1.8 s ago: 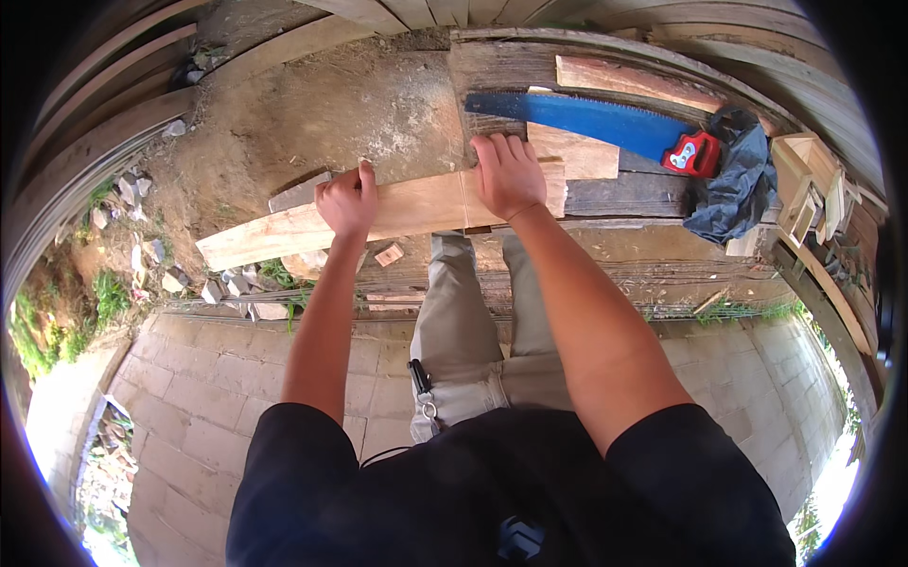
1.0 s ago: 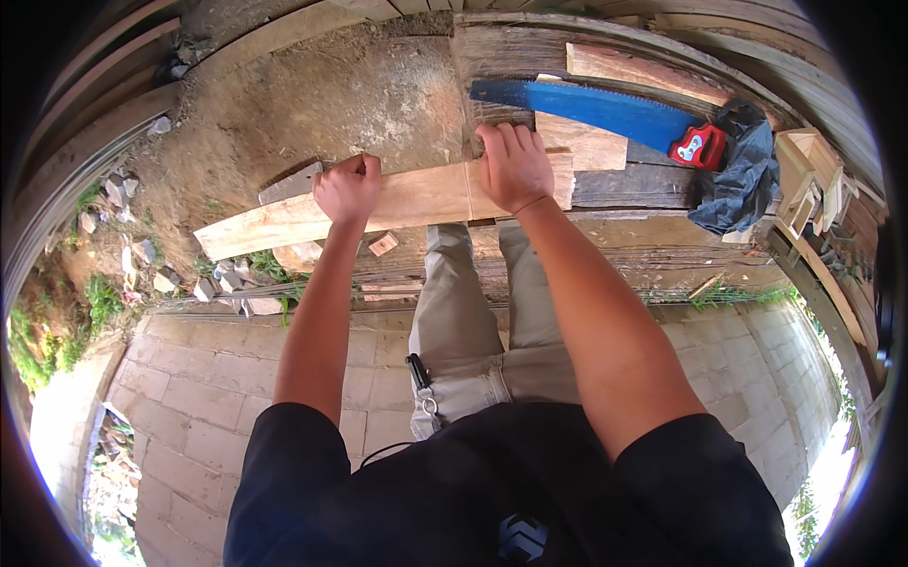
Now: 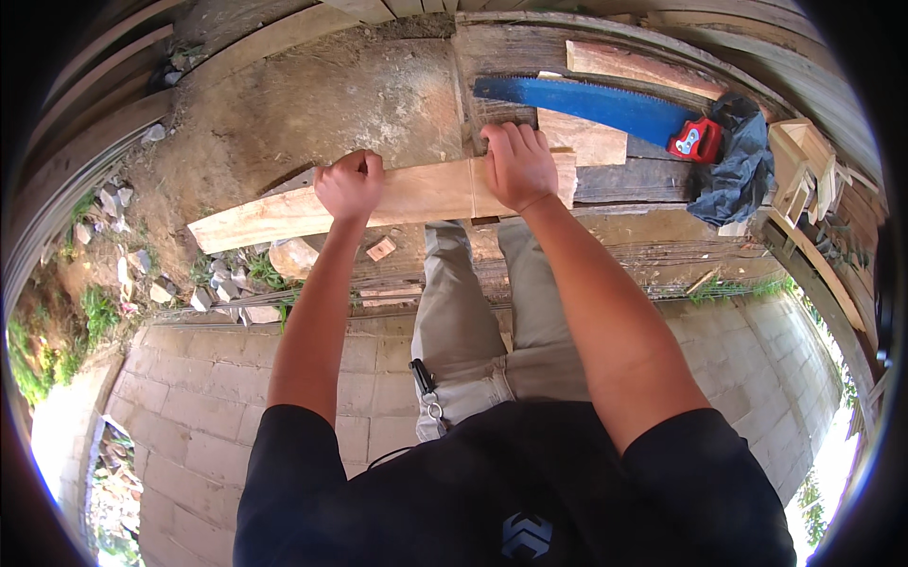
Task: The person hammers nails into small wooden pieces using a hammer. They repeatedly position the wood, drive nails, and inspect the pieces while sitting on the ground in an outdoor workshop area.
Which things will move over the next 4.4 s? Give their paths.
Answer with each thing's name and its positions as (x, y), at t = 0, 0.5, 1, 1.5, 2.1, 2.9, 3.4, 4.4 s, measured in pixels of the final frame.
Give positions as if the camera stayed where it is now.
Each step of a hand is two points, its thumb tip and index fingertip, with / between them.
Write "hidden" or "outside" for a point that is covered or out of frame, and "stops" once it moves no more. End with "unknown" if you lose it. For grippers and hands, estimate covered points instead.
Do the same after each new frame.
long wooden plank: (383, 196) (389, 193) (395, 192) (397, 190) (402, 188) (342, 250) (367, 225) (372, 212)
left hand: (366, 154)/(366, 172) (369, 154)/(368, 171) (373, 150)/(371, 168) (373, 148)/(372, 164) (377, 143)/(374, 159) (388, 237)/(356, 231) (381, 236)/(412, 199) (370, 162)/(366, 183)
right hand: (489, 154)/(486, 131) (489, 155)/(486, 132) (488, 157)/(486, 135) (488, 156)/(486, 134) (489, 154)/(487, 133) (508, 205)/(500, 200) (511, 211)/(506, 201) (493, 153)/(487, 137)

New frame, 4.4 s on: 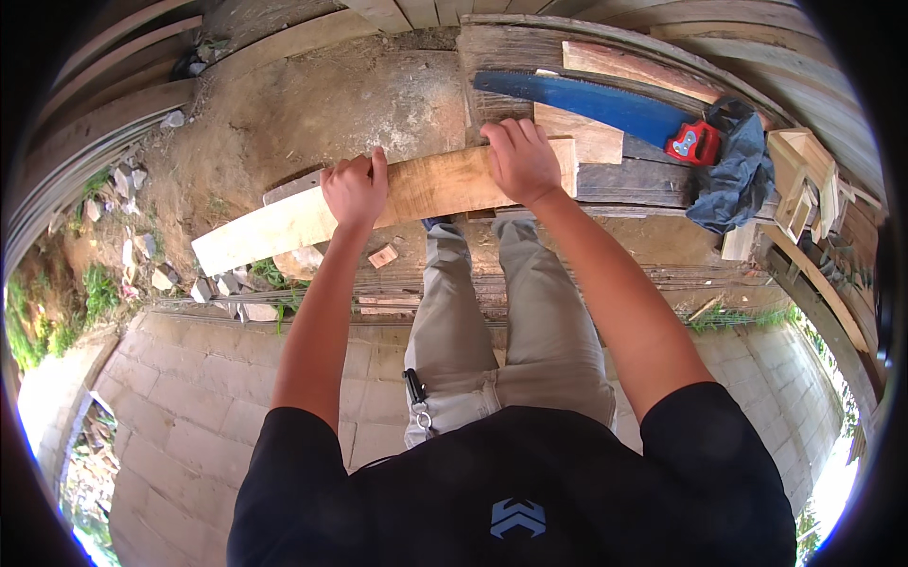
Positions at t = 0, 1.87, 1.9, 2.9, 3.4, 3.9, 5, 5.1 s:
long wooden plank: (372, 198) (336, 237) (332, 244) (319, 275) (355, 220) (537, 137) (643, 78) (639, 82)
small wooden board with rough edge: hidden hidden hidden (695, 345) (671, 347) (682, 381) (635, 382) (635, 385)
left hand: (374, 151)/(369, 173) (367, 171)/(359, 203) (361, 178)/(354, 210) (363, 210)/(353, 222) (441, 161)/(414, 175) (696, 120)/(620, 110) (731, 90)/(690, 71) (732, 97)/(695, 75)
right hand: (492, 148)/(487, 131) (472, 166)/(483, 162) (469, 170)/(481, 167) (717, 239)/(713, 307) (729, 283)/(685, 288) (721, 379)/(704, 345) (646, 361)/(654, 351) (645, 364)/(656, 354)

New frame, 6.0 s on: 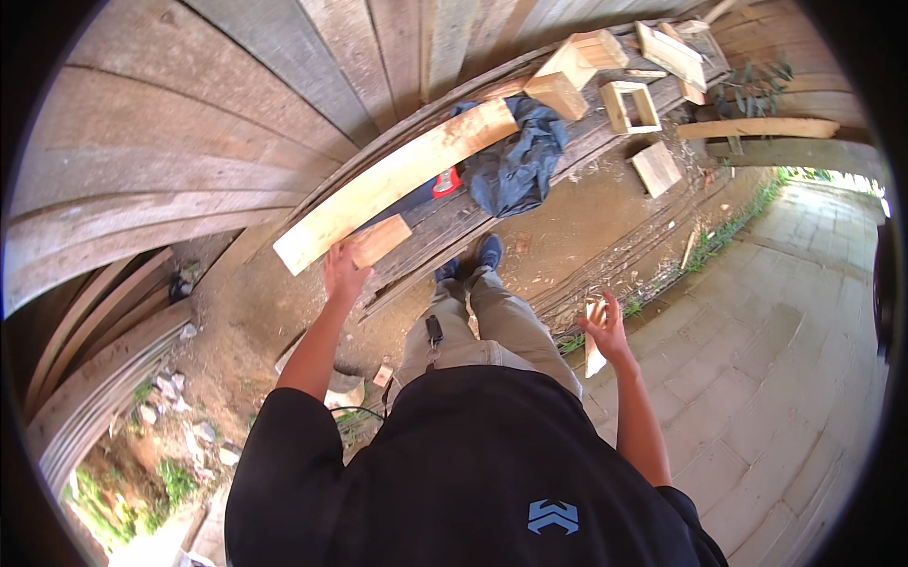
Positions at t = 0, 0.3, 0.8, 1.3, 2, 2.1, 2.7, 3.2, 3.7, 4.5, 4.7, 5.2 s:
small wooden board with rough edge: (594, 337) (600, 346) (594, 343) (585, 283) (643, 258) (662, 256) (704, 185) (729, 163) (774, 130) (783, 139) (776, 149) (727, 176)
small wooden board: (377, 241) (374, 237) (377, 265) (476, 238) (620, 233) (642, 232) (682, 173) (715, 161) (760, 130) (767, 139) (760, 149) (711, 180)
left hand: (371, 271)/(357, 247) (362, 264)/(359, 241) (350, 258)/(351, 257) (448, 249)/(453, 234) (618, 274)/(622, 246) (650, 272)/(647, 245) (692, 213)/(682, 195) (730, 174)/(719, 161) (786, 153)/(760, 100) (791, 161)/(764, 110) (780, 161)/(751, 113) (734, 169)/(703, 141)
right hand: (579, 323)/(604, 293) (587, 328)/(615, 302) (585, 326)/(612, 303) (625, 255)/(590, 225) (668, 240)/(665, 230) (687, 239)/(684, 228) (702, 191)/(710, 186) (728, 167)/(725, 143) (780, 160)/(760, 101) (798, 178)/(771, 109) (791, 182)/(767, 108) (762, 196)/(733, 146)

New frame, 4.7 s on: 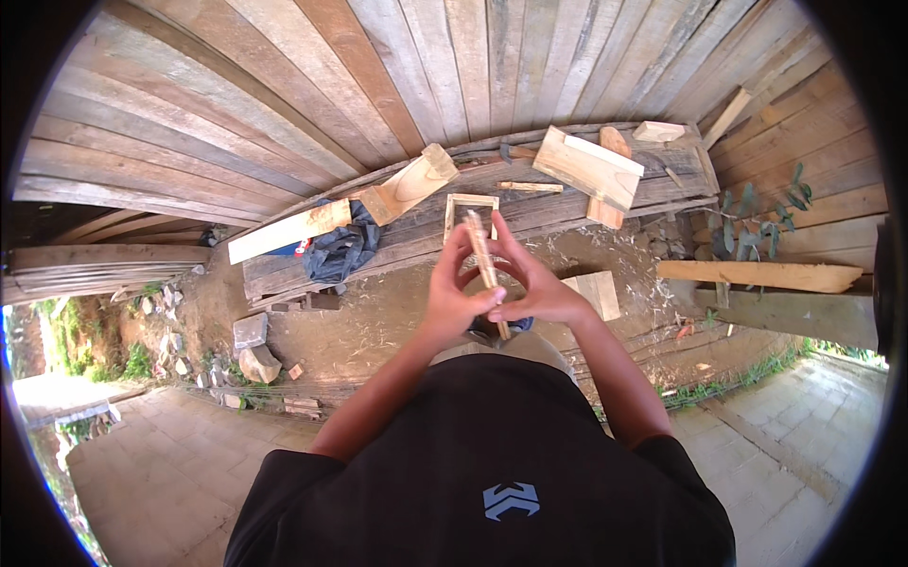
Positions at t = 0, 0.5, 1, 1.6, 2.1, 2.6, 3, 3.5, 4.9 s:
small wooden board with rough edge: (488, 269) (435, 296) (526, 321) (630, 380) (586, 430) (574, 339) (559, 279) stops
small wooden board: (481, 269) (430, 298) (522, 320) (627, 375) (583, 424) (570, 335) (557, 271) stops
claw hammer with wooden handle: (519, 152) (519, 152) (519, 152) (519, 152) (519, 152) (519, 152) (519, 152) (519, 152) (590, 244)
left hand: (502, 289)/(462, 222) (429, 289)/(424, 255) (507, 328)/(509, 293) (533, 357)/(539, 342) (494, 399)/(477, 390) (491, 384)/(491, 371) (559, 280)/(563, 277) (558, 266)/(556, 264) (555, 280)/(552, 273)
right hand: (489, 317)/(498, 212) (462, 328)/(485, 266) (498, 347)/(549, 296) (610, 377)/(651, 378) (576, 421)/(615, 431) (554, 344)/(594, 339) (541, 291)/(582, 285) (538, 207)/(537, 205) (599, 199)/(592, 199)

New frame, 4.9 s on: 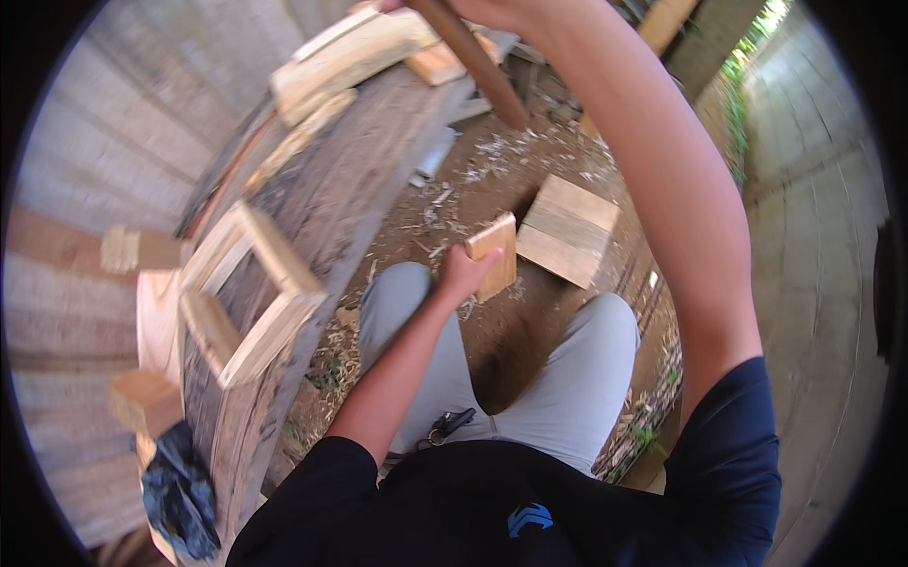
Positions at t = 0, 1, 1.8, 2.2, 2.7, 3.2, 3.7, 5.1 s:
small wooden board with rough edge: (494, 257) (550, 200) (590, 230) (596, 251) (569, 261) (617, 251) (612, 250) (610, 231)
small wooden board: (485, 247) (549, 189) (591, 223) (599, 244) (563, 262) (553, 270) (564, 273) (564, 273)
claw hammer with wooden handle: (465, 50) (581, 296) (574, 340) (610, 309) (586, 271) (626, 272) (625, 270) (642, 282)
small square wooden stool: (567, 231) (566, 231) (571, 258) stops
left hand: (499, 253)/(487, 251) (552, 200)/(544, 198) (587, 235)/(586, 220) (591, 257)/(591, 241) (567, 260)/(575, 236) (552, 262)/(555, 235) (603, 269)/(602, 242) (609, 232)/(607, 224)
right hand: outside (571, 267)/(579, 282) (581, 325)/(581, 327) (604, 274)/(612, 286) (563, 249)/(595, 253) (618, 241)/(647, 253) (608, 242)/(642, 251) (645, 263)/(641, 266)

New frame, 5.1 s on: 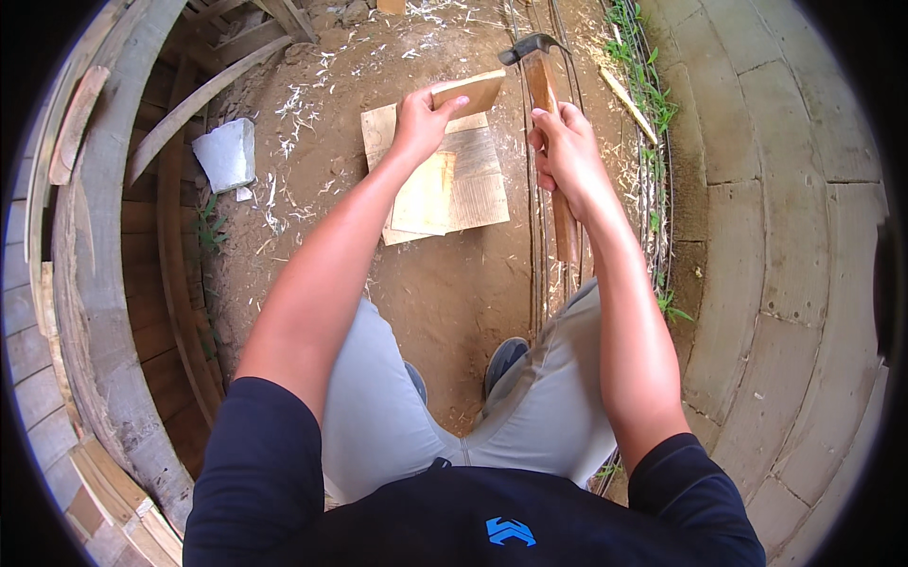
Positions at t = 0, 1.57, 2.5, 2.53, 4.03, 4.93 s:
claw hammer with wooden handle: (550, 142) (543, 153) (570, 112) (569, 115) (526, 157) (556, 119)
left hand: (466, 99)/(459, 89) (464, 109)/(450, 115) (464, 114)/(452, 110) stops
right hand: (536, 113)/(535, 119) (533, 131)/(544, 135) (546, 114)/(558, 121) (536, 125)/(549, 131) (508, 142)/(526, 149) (521, 124)/(535, 137)

